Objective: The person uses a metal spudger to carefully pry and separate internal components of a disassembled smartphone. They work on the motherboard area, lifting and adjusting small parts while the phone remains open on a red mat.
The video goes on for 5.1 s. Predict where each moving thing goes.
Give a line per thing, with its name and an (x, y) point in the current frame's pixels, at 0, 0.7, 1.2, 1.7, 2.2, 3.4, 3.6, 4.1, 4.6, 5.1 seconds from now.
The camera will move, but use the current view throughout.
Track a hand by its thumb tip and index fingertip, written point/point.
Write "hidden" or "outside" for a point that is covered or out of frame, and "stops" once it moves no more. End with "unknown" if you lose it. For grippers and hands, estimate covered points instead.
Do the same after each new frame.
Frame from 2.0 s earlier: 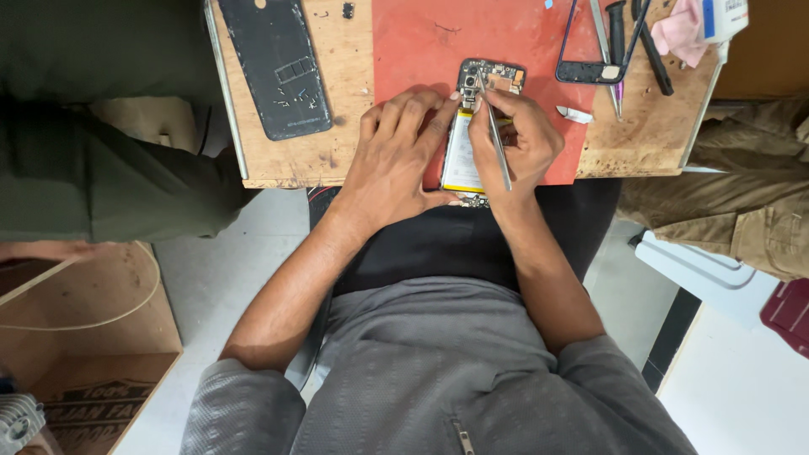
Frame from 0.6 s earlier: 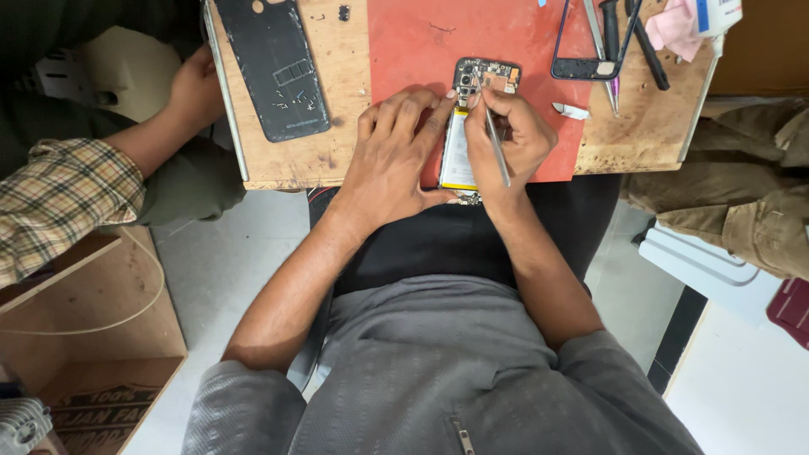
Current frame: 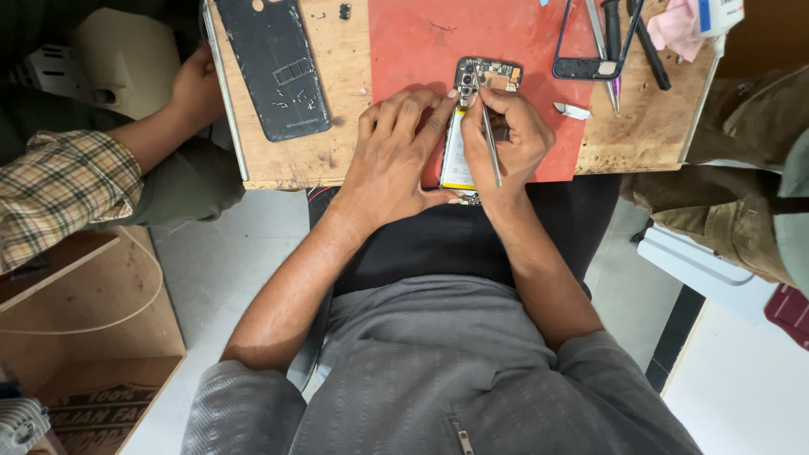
opened smartphone: (480, 130) (479, 130) (492, 118) (439, 120) (438, 120) stops
metal tweezers (spudger): (489, 134) (480, 136) (568, 91) (566, 131) (546, 129) (539, 134) (535, 137) (555, 91) (529, 141) (519, 146)
left hand: (454, 204)/(450, 96) (453, 203)/(449, 96) (534, 170)/(472, 72) (439, 167)/(479, 98) stops
right hand: (476, 97)/(484, 92) (471, 98)/(477, 97) (548, 69)/(552, 41) (533, 105)/(545, 91) (514, 105)/(526, 94) (509, 107)/(520, 98) (506, 108)/(519, 94) (510, 82)/(516, 73) (502, 107)/(513, 102) (499, 106)/(510, 105)

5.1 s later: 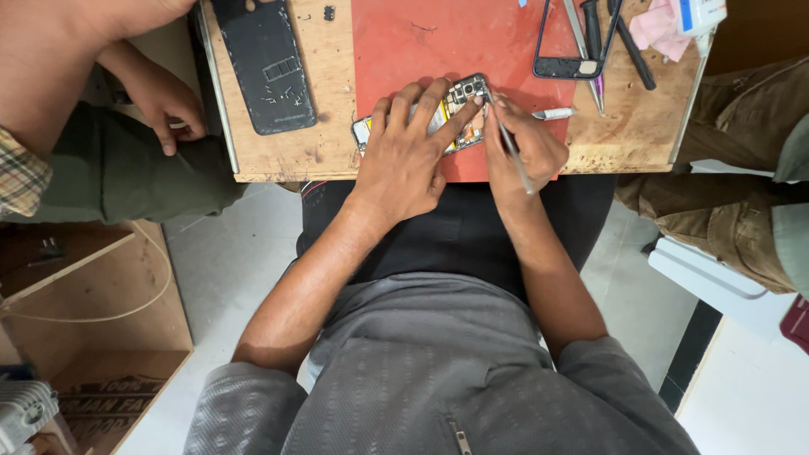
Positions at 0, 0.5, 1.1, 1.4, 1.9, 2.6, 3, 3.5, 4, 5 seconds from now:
metal tweezers (spudger): (511, 144) (537, 100) (536, 68) (550, 128) (529, 130) (516, 139) (537, 102) (534, 134) (522, 138) (525, 138)
right hand: (490, 105)/(501, 104) (496, 84)/(503, 82) (498, 73)/(503, 68) (513, 100)/(525, 87) (497, 102)/(508, 92) (490, 105)/(500, 92) (497, 85)/(501, 77) (502, 104)/(514, 98) (494, 105)/(505, 99) (497, 101)/(505, 97)

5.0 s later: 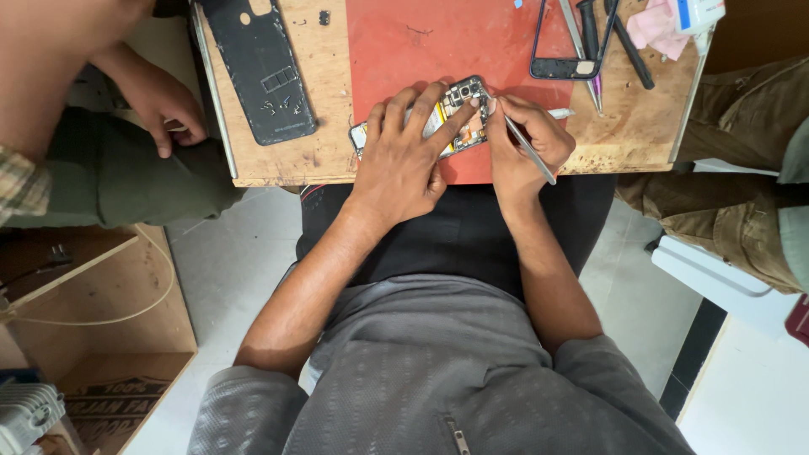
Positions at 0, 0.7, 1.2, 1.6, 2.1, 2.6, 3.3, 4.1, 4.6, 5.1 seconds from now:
opened smartphone: (421, 123) (423, 123) (422, 123) (422, 121) (425, 123) (426, 135) (416, 102) (425, 87) (427, 84) (424, 79)
metal tweezers (spudger): (522, 138) (520, 144) (514, 145) (526, 136) (528, 141) (579, 143) (546, 88) (516, 96) (505, 82) (476, 71)
left hand: (435, 169)/(471, 102) (434, 170)/(471, 103) (435, 170)/(471, 103) (435, 170)/(472, 101) (441, 169)/(473, 105) (431, 175)/(477, 118) (393, 161)/(440, 108) (442, 168)/(445, 88) (436, 172)/(446, 136) (446, 160)/(446, 130)
right hand: (493, 102)/(501, 97) (495, 105)/(504, 100) (489, 106)/(498, 102) (495, 102)/(499, 99) (499, 107)/(505, 105) (550, 114)/(559, 106) (499, 143)/(520, 103) (484, 134)/(493, 109) (477, 128)/(478, 99) (468, 123)/(463, 100)

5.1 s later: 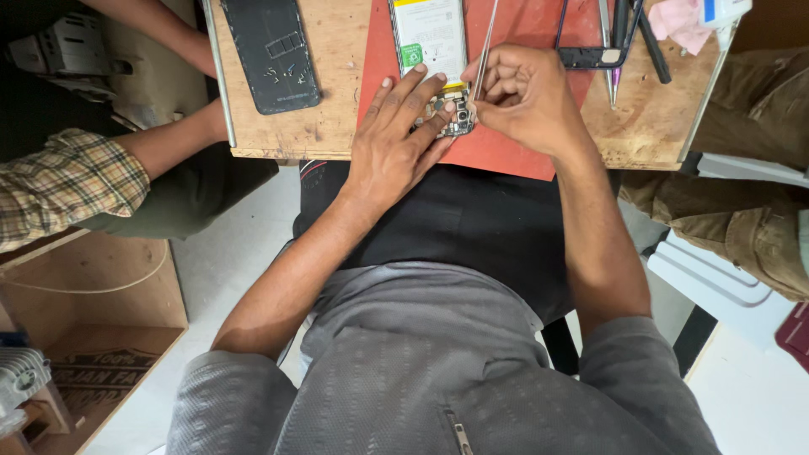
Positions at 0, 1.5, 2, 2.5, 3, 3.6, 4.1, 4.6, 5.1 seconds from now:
opened smartphone: (432, 54) (446, 81) (472, 93) (463, 86) stops
metal tweezers (spudger): (485, 51) (646, 107) (533, 129) (474, 121) (473, 121) (471, 117) (462, 142) (468, 138) (475, 125)
left hand: (448, 141)/(450, 108) (435, 138)/(443, 62) (422, 137)/(429, 50) (390, 170)/(388, 106) (394, 171)/(390, 113) (395, 172)/(389, 111) (395, 173)/(391, 110) (389, 173)/(390, 107) (388, 172)/(391, 106)
right hand: (473, 105)/(470, 80) (608, 92)/(620, 89) (496, 126)/(502, 115) (438, 119)/(439, 111) (435, 118)/(437, 110) (431, 111)/(433, 108) (424, 122)/(430, 121) (429, 122)/(437, 124) (433, 114)/(436, 118)

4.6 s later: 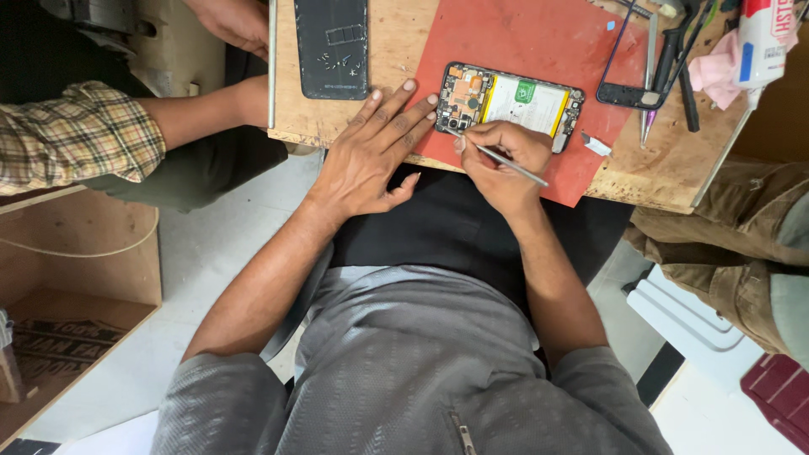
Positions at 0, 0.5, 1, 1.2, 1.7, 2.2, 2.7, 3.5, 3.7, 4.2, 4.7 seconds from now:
opened smartphone: (509, 107) (509, 106) (508, 106) (507, 104) (503, 105) (509, 105) (514, 111) (508, 130) (511, 126) stops
metal tweezers (spudger): (498, 158) (508, 147) (555, 168) (547, 176) (538, 171) (523, 155) (523, 157) (548, 137) (534, 135) (536, 138) (535, 129)
left hand: (415, 178)/(429, 113) (413, 176)/(431, 112) (415, 174)/(429, 112) (417, 169)/(428, 109) (430, 153)/(433, 67) (446, 145)/(448, 48) (453, 149)/(442, 90) (450, 148)/(470, 84) (468, 179)/(475, 114) stops
right hand: (462, 135)/(471, 139) (469, 128)/(472, 132) (530, 145)/(536, 146) (526, 152)/(530, 147) (511, 149)/(521, 140) (493, 134)/(500, 124) (487, 135)/(490, 123) (513, 115)/(519, 106) (505, 118)/(510, 110) (504, 120)/(508, 109) (498, 110)/(499, 97)

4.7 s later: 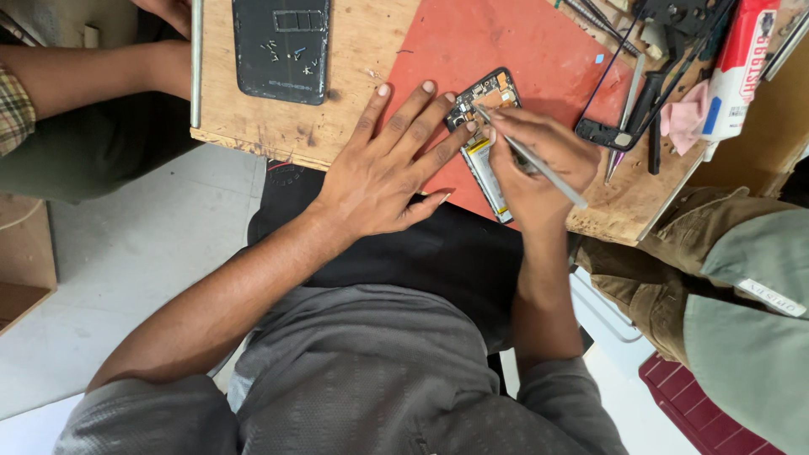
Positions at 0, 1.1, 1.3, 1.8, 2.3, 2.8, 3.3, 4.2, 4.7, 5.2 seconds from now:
metal tweezers (spudger): (531, 157) (520, 166) (531, 150) (563, 158) (523, 166) (522, 169) (500, 183) (528, 164) (518, 168) (532, 165)
right hand: (494, 127)/(499, 113) (495, 129)/(499, 116) (495, 120)/(500, 105) (521, 122)/(534, 107) (493, 133)/(507, 124) (492, 133)/(505, 126) (483, 139)/(493, 142) (497, 130)/(509, 128) (491, 130)/(504, 129) (500, 133)/(507, 127)

